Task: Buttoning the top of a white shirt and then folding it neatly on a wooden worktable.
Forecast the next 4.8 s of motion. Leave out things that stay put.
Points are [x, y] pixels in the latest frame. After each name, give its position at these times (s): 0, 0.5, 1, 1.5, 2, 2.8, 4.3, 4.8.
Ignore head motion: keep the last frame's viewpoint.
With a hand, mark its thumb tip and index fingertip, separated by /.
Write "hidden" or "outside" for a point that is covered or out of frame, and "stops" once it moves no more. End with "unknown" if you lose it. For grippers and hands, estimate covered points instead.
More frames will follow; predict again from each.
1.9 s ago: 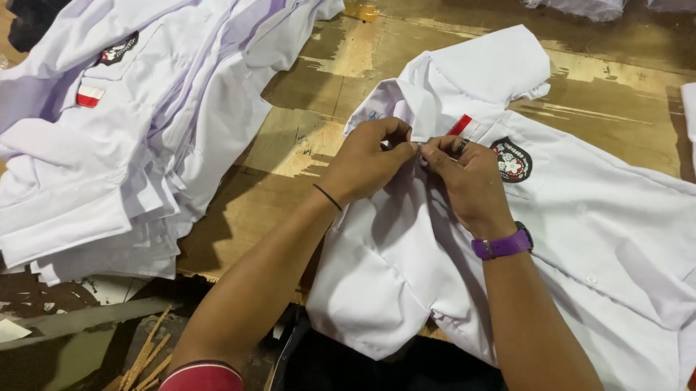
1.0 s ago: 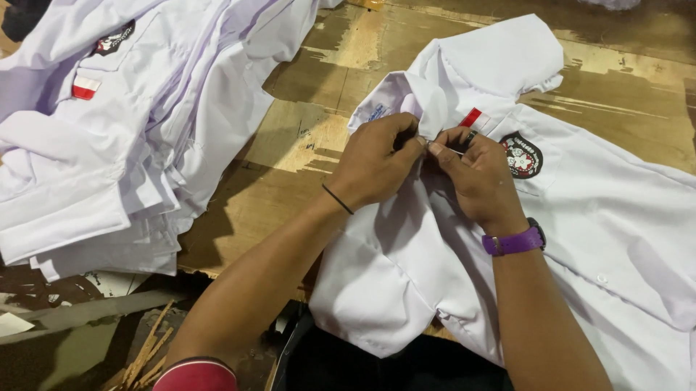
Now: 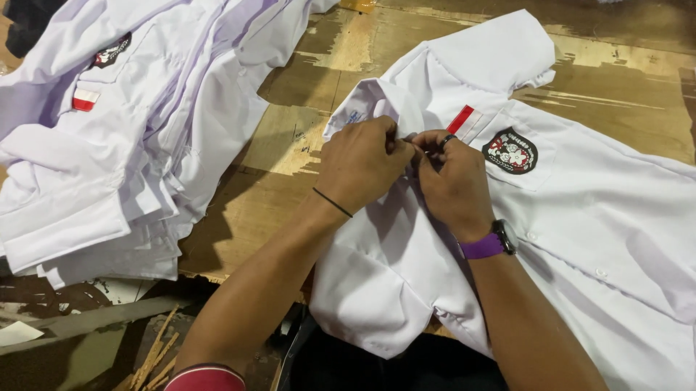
left hand: [399, 146]/[394, 151] [401, 149]/[404, 161] [406, 148]/[409, 152] [409, 148]/[410, 145] [409, 153]/[402, 147] [390, 139]/[393, 124] [388, 119]/[368, 139] [378, 137]/[337, 148]
right hand: [413, 147]/[412, 146] [413, 144]/[411, 144] [417, 147]/[417, 153] [419, 140]/[425, 154] [422, 141]/[426, 152] [415, 164]/[419, 149] [413, 188]/[412, 162] [392, 195]/[399, 164]

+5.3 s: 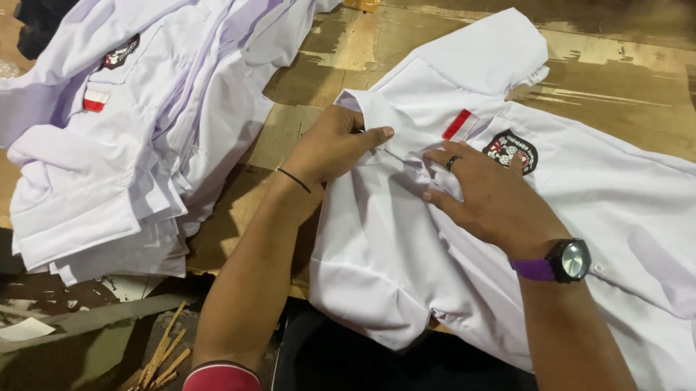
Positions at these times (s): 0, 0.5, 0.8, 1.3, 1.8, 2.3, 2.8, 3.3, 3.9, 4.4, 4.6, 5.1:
white short-sleeved shirt with badge: [522, 223] [506, 226] [498, 223] [494, 228] [505, 218] [513, 228] [513, 236] stops
left hand: [392, 133]/[351, 143] [377, 142]/[366, 152] [388, 146]/[338, 153] [396, 146]/[347, 156] [381, 132]/[344, 157] [397, 163]/[357, 171] [448, 220]/[439, 158] [469, 268]/[479, 216] [378, 184]/[379, 166] [363, 186]/[370, 173] [373, 181]/[375, 173] [371, 224]/[372, 155]
right hand: [427, 191]/[425, 157] [453, 217]/[459, 209] outside [676, 282]/[688, 301] outside outside [599, 266]/[628, 235] [496, 281]/[509, 235] [451, 217]/[442, 191] [385, 167]/[388, 163] [380, 168]/[393, 164] [393, 197]/[389, 168]

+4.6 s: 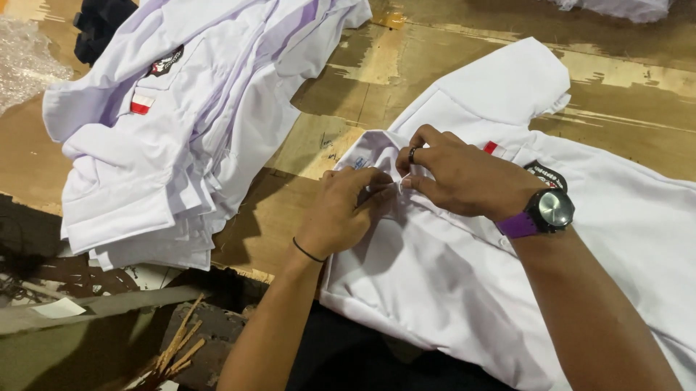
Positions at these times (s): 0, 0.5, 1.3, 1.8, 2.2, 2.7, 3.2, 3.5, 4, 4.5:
left hand: [390, 192]/[393, 185] [387, 233]/[392, 168] [396, 187]/[391, 183] [381, 204]/[384, 191] [393, 195]/[389, 191] [397, 193]/[390, 190] [387, 208]/[388, 197] [390, 206]/[389, 203] [403, 213]/[397, 202] [396, 195]/[391, 194]
right hand: [398, 180]/[411, 177] [409, 209]/[407, 180] [416, 204]/[402, 179] [405, 188]/[397, 163] [416, 176]/[409, 150] [422, 177]/[420, 152] [414, 181]/[416, 154] [405, 190]/[414, 155] [411, 194]/[416, 161] [418, 181]/[421, 152]

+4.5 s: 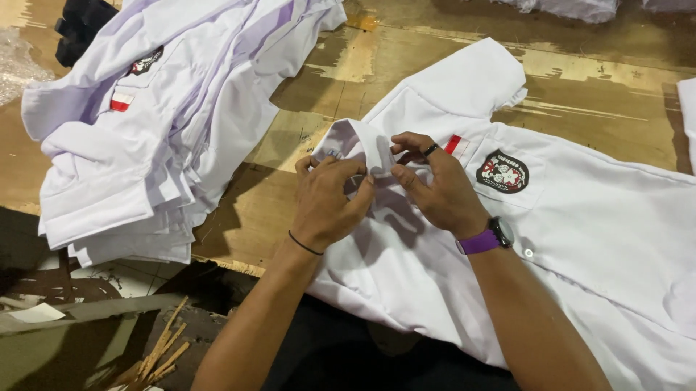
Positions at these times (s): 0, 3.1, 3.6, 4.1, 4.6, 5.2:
white short-sleeved shirt with badge: [498, 239] outside outside [478, 220] [479, 198] [487, 207]
left hand: [371, 181]/[366, 182] outside outside [299, 87]/[302, 105] [391, 220]/[380, 170] [449, 260]/[446, 194]

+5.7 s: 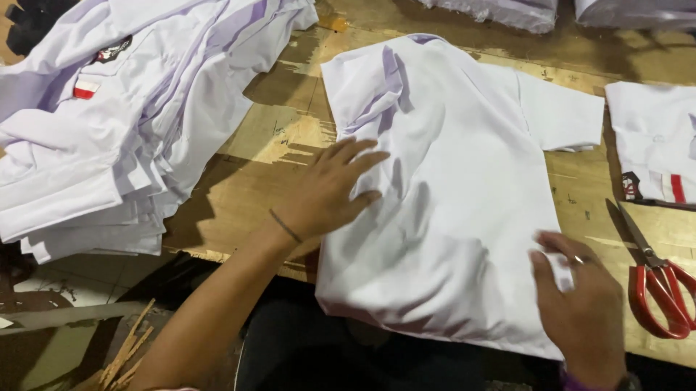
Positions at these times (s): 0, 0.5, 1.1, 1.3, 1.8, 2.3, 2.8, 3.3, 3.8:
white short-sleeved shirt with badge: [451, 195] [451, 195] [451, 195] [451, 195] [451, 195] [451, 195] [428, 202] [434, 189] [441, 189]
left hand: [379, 195]/[389, 155] [363, 146]/[364, 113] [359, 145]/[360, 108] [359, 143]/[362, 107] [345, 136]/[345, 98] [340, 130]/[341, 100] [384, 89]/[334, 19] [305, 33]/[310, 32] [105, 19]/outside
right hand: [533, 254]/[541, 238] [420, 177]/[421, 176] [380, 354]/[372, 336] [466, 260]/[483, 221] [398, 372]/[385, 316] [465, 276]/[464, 261] [596, 128]/[586, 123] [539, 77]/[548, 90] outside

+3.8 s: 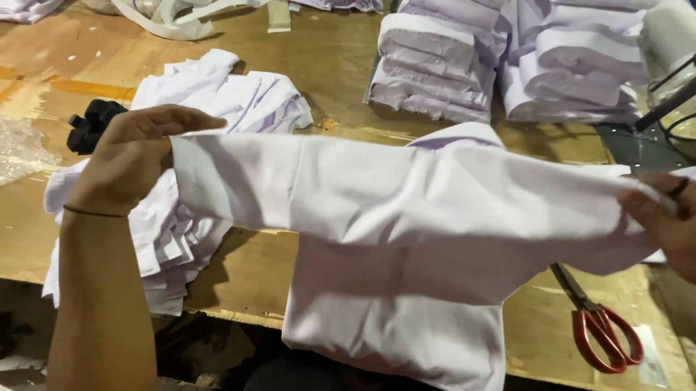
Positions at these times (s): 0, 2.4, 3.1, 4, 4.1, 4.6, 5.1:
white short-sleeved shirt with badge: [402, 250] [430, 217] [390, 218] [397, 217] [396, 220] [394, 224] [401, 228]
left hand: [177, 146]/[198, 112] [287, 240]/[278, 242] [390, 339]/[383, 291] [458, 337]/[465, 328] [457, 348]/[457, 347] [473, 278]/[476, 267] [496, 252]/[486, 214]
right hand: [625, 196]/[628, 189] [623, 382]/[603, 348] [474, 279]/[480, 262] [476, 213]/[489, 229] [482, 209]/[488, 224] [496, 273]/[513, 278] [534, 300]/[545, 312]

